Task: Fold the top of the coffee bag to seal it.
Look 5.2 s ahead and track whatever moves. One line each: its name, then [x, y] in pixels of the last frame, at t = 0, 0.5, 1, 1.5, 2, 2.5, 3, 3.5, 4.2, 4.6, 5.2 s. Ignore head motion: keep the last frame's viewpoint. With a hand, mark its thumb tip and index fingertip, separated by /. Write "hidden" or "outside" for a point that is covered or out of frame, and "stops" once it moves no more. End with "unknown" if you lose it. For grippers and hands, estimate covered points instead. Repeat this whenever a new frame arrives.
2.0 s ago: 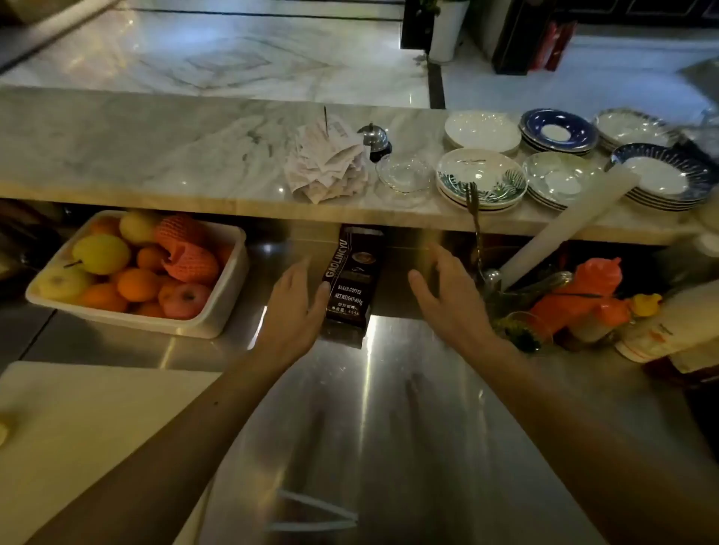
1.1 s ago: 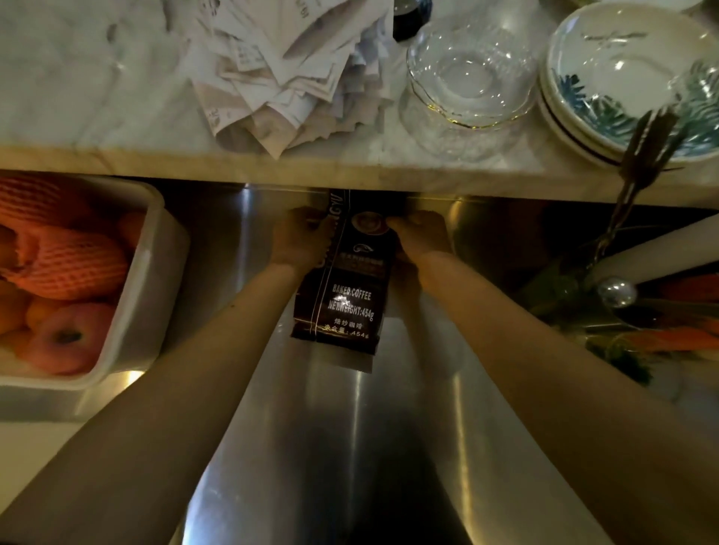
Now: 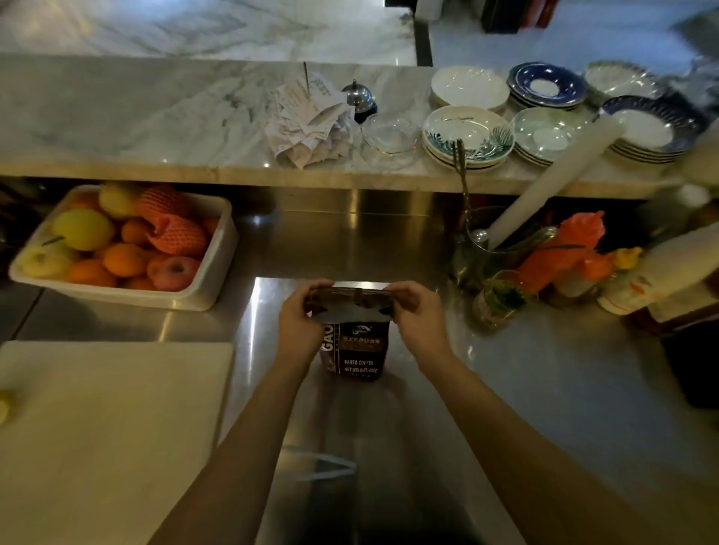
black coffee bag: [355, 335] [389, 409] [396, 432] [399, 445] [408, 441] [410, 442] [404, 438] [402, 439] [397, 418] [398, 432] [398, 438]
left hand: [320, 316]/[333, 288] [356, 394]/[365, 375] [363, 409]/[370, 401] [376, 419]/[383, 409] [390, 401]/[388, 394] [378, 392]/[383, 401] [383, 394]/[392, 385] [365, 389]/[385, 387] [371, 402]/[382, 385] [348, 398]/[379, 391] [385, 394]/[392, 388]
right hand: [387, 305]/[381, 293] [419, 380]/[412, 370] [437, 397]/[429, 392] [445, 419]/[443, 410] [425, 398]/[422, 394] [411, 382]/[414, 386] [437, 373]/[428, 377] [434, 371]/[432, 379] [429, 388]/[426, 385] [442, 388]/[432, 397] [405, 397]/[392, 382]

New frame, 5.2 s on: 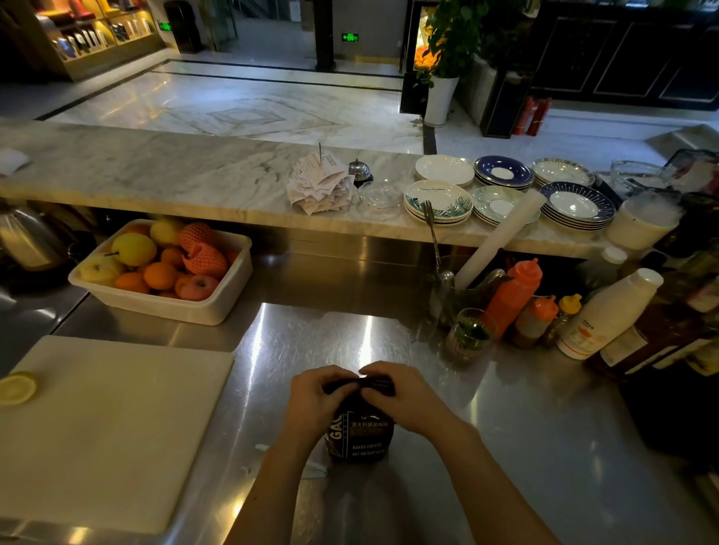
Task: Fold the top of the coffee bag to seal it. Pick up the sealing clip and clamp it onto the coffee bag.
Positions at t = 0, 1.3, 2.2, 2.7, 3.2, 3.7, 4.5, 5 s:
black coffee bag: [361, 424] [361, 429] [362, 429] [367, 435] [364, 440] [302, 424] [173, 458] [255, 416]
light blue sealing clip: [294, 463] [294, 463] [294, 463] [294, 463] [294, 463] [294, 463] [281, 464] [358, 418]
left hand: [353, 382]/[359, 377] [345, 388]/[353, 391] [349, 411]/[350, 401] [364, 411]/[360, 416] [342, 413]/[346, 412] [273, 417]/[272, 399] [144, 453]/[141, 434] [233, 410]/[235, 393]
right hand: [369, 386]/[360, 375] [390, 388]/[382, 392] [385, 400]/[389, 408] [384, 415]/[375, 401] [383, 406]/[384, 410] [326, 402]/[329, 380] [303, 470]/[303, 472] [367, 443]/[365, 437]

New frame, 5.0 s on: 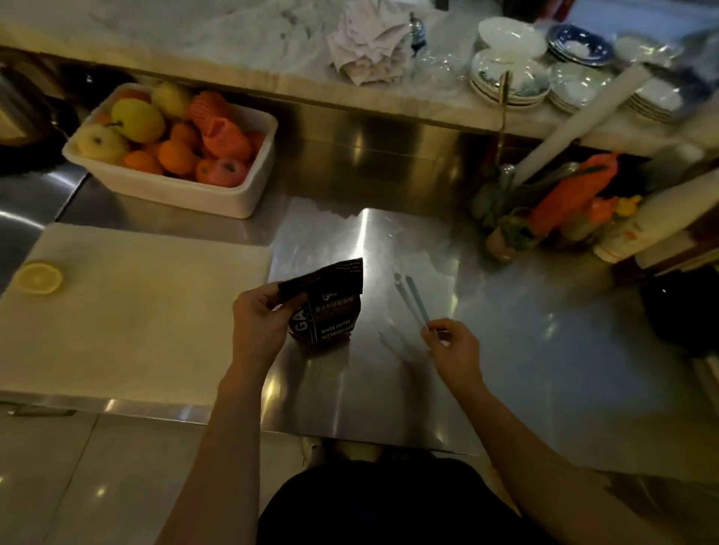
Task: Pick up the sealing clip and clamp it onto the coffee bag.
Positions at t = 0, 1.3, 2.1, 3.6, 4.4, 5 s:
black coffee bag: [326, 305] [432, 324] [434, 330] [434, 325] [432, 331] [436, 326]
light blue sealing clip: [417, 309] [465, 303] [442, 316] [442, 303] [433, 303] [443, 301]
left hand: [302, 299]/[304, 282] [411, 310]/[416, 295] [418, 316]/[422, 307] [417, 306]/[415, 303] [417, 306]/[403, 303] [415, 305]/[403, 302]
right hand: [425, 331]/[426, 326] [477, 303]/[475, 293] [455, 314]/[455, 296] [453, 308]/[457, 291] [425, 305]/[421, 296] [459, 304]/[451, 298]

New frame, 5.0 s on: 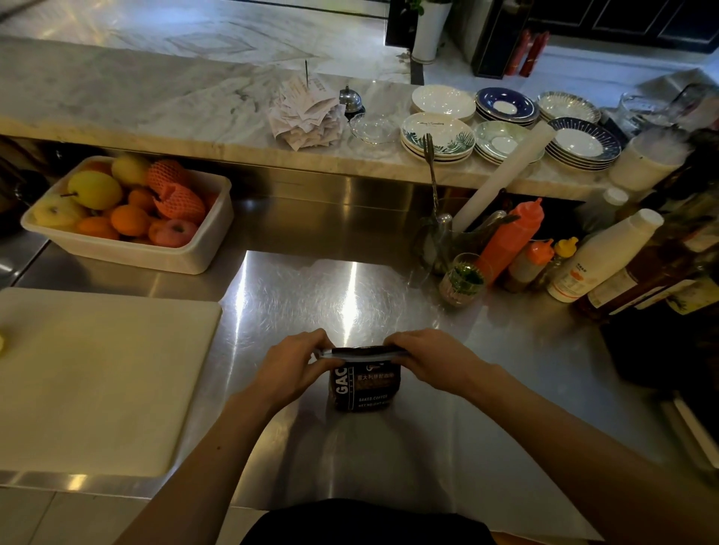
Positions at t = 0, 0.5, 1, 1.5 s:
black coffee bag: [366, 381] [369, 378] [368, 375] [363, 362]
light blue sealing clip: [363, 356] [372, 352] [370, 349] [360, 336]
left hand: [343, 359]/[333, 356] [347, 359]/[346, 349] [346, 355]/[349, 346] [338, 342]/[344, 333]

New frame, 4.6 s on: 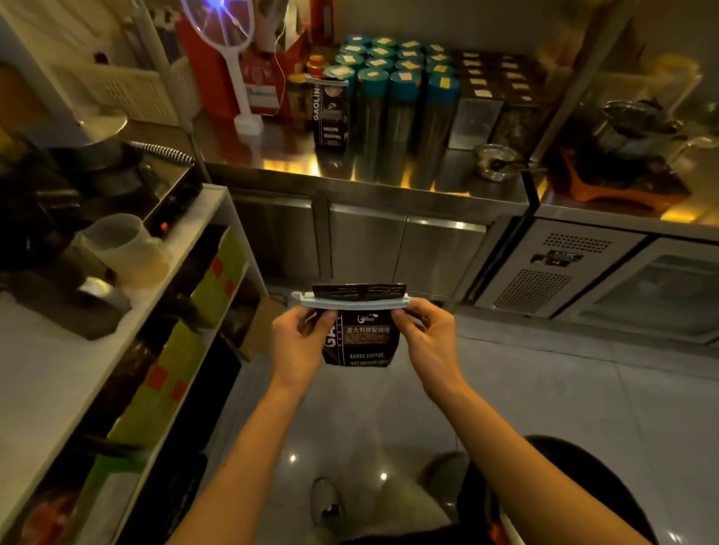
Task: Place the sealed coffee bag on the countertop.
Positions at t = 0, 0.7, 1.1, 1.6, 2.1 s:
black coffee bag: [361, 327] [336, 149] [327, 123] [323, 122] [325, 130]
light blue sealing clip: [353, 302] [331, 136] [324, 113] [322, 114] [326, 118]
left hand: [334, 311]/[333, 295] [320, 135]/[318, 132] [314, 115]/[314, 112] [313, 114]/[313, 112] [317, 136]/[313, 130]
right hand: [394, 309]/[386, 301] [355, 137]/[351, 134] [344, 119]/[342, 116] [339, 119]/[336, 115] [335, 132]/[340, 130]

